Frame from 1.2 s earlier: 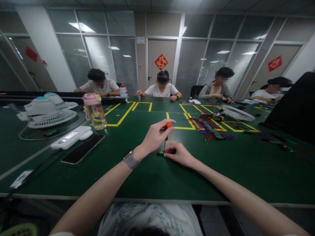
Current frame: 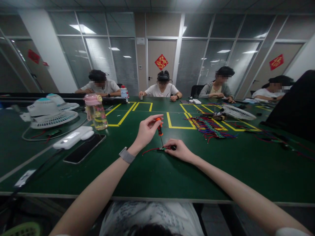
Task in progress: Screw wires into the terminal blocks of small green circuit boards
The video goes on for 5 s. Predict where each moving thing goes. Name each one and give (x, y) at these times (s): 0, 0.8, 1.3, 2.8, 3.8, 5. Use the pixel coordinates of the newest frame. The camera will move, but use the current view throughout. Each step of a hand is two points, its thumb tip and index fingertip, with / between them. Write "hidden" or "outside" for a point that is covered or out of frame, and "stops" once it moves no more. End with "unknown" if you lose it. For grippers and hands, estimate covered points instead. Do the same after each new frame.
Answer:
left hand: (161, 121)/(164, 116) (166, 123)/(170, 118) (167, 124)/(170, 120) (162, 121)/(166, 116) (171, 123)/(174, 119) (168, 123)/(169, 119)

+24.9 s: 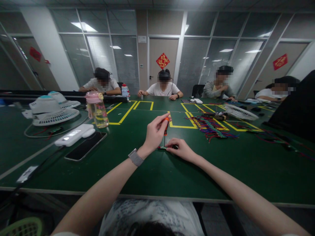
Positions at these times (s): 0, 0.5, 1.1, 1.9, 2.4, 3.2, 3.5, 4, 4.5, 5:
left hand: (167, 121)/(172, 115) (169, 122)/(172, 116) (171, 123)/(174, 118) (169, 122)/(172, 116) (168, 121)/(174, 116) (167, 121)/(171, 115) (168, 121)/(169, 115) (168, 121)/(169, 116) (164, 120)/(165, 115) (167, 121)/(171, 116)

